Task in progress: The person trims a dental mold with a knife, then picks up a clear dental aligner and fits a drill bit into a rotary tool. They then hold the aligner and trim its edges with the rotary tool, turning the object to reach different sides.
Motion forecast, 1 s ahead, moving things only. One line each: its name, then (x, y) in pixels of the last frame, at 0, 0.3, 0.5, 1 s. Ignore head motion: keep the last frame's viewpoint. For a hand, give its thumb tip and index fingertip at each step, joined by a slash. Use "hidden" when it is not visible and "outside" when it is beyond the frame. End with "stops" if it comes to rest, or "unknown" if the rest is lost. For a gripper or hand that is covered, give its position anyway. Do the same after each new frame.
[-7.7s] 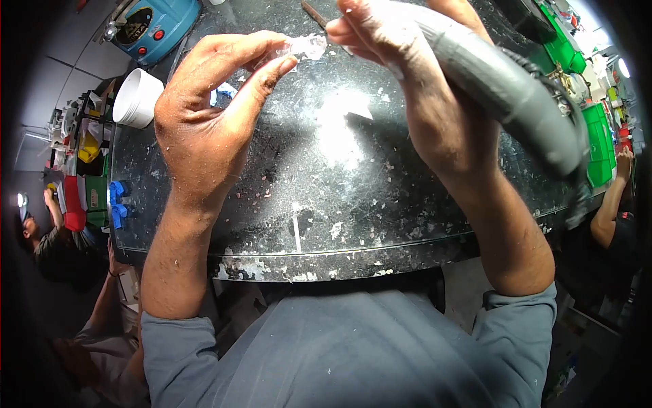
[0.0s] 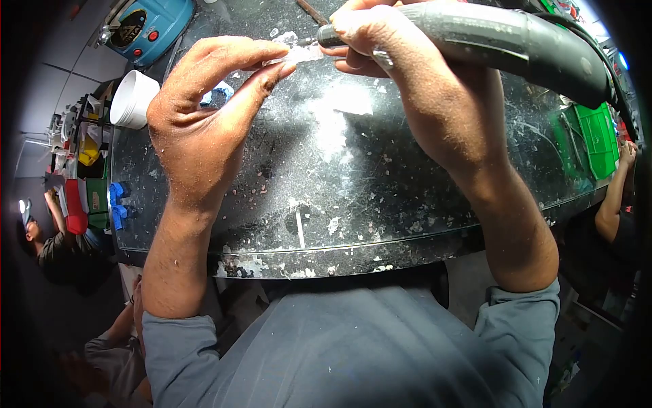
gray rotary tool: hidden (491, 46) (444, 54) (503, 33)
left hand: (276, 73)/(284, 49) (279, 67)/(279, 48) (288, 72)/(285, 48) (273, 62)/(268, 44)

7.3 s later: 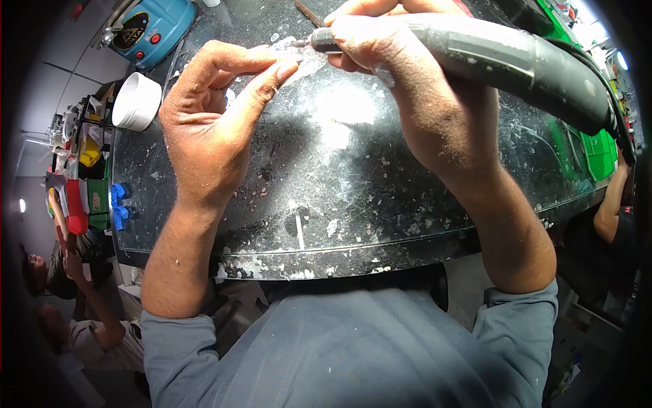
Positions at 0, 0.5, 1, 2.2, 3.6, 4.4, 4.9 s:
clear dental aligner: (300, 59) (283, 46) (283, 62) (288, 74) (291, 82) (291, 67) (292, 71)
left hand: (282, 77)/(277, 62) (271, 63)/(268, 36) (274, 58)/(290, 46) (279, 70)/(293, 64) (284, 74)/(295, 67) (284, 72)/(292, 62) (285, 71)/(293, 59)

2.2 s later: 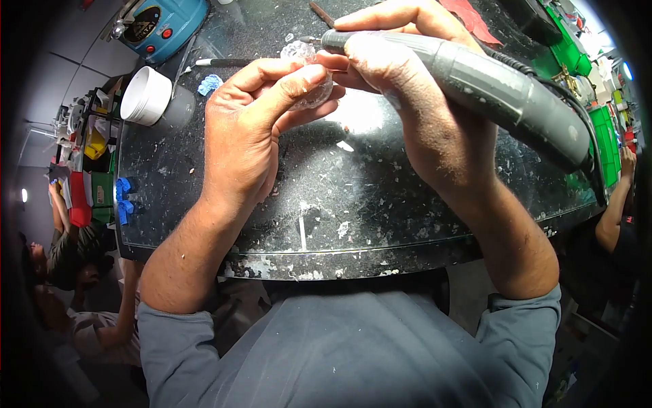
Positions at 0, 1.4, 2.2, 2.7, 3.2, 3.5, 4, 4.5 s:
clear dental aligner: (309, 75) (311, 84) (312, 69) (313, 73) (301, 62) (298, 63) (303, 67) (305, 69)
left hand: (300, 71)/(314, 66) (305, 75)/(315, 69) (305, 73)/(313, 63) (305, 72)/(313, 60) (312, 74)/(316, 59) (314, 73)/(321, 60) (317, 73)/(325, 63) (321, 76)/(324, 67)
right hand: (357, 68)/(349, 30) (354, 70)/(350, 42) (356, 70)/(351, 46) (355, 69)/(350, 50) (351, 70)/(348, 53) (348, 70)/(347, 57) (346, 74)/(343, 62) (361, 56)/(357, 60)

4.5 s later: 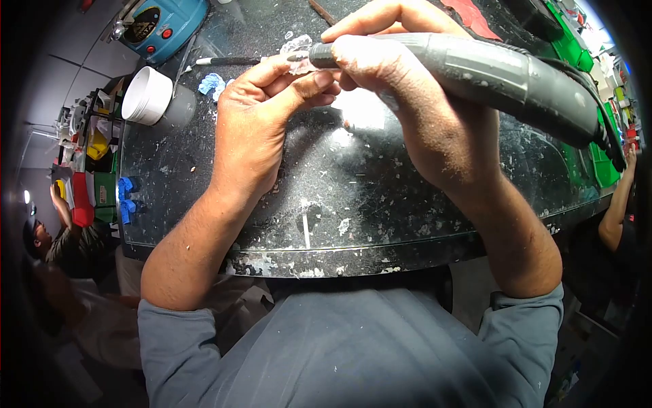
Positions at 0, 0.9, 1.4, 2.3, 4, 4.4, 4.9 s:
clear dental aligner: (303, 65) (307, 65) (306, 64) (284, 57) hidden (286, 65) (324, 69)
left hand: (319, 72)/(322, 63) (320, 74)/(323, 64) (319, 72)/(325, 59) (305, 66)/(323, 59) unknown

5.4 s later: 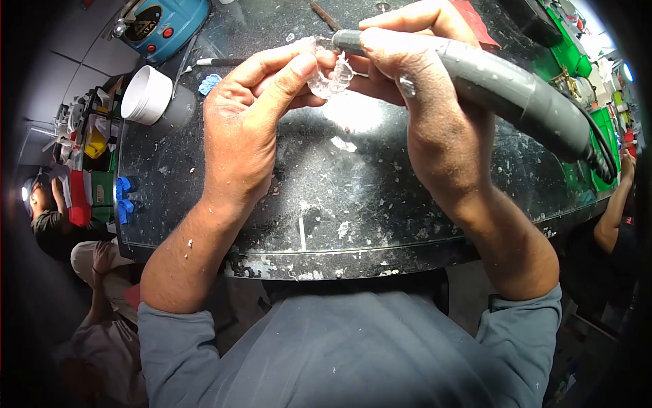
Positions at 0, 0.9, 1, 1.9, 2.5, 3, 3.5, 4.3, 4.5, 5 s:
clear dental aligner: (328, 75) (332, 77) (333, 77) (327, 56) (300, 55) (313, 34) (313, 59) (308, 34) (311, 36) (314, 40)
gray rotary tool: hidden hidden hidden (444, 67) (428, 73) (452, 57) (458, 52) (508, 61) (511, 63) (507, 53)

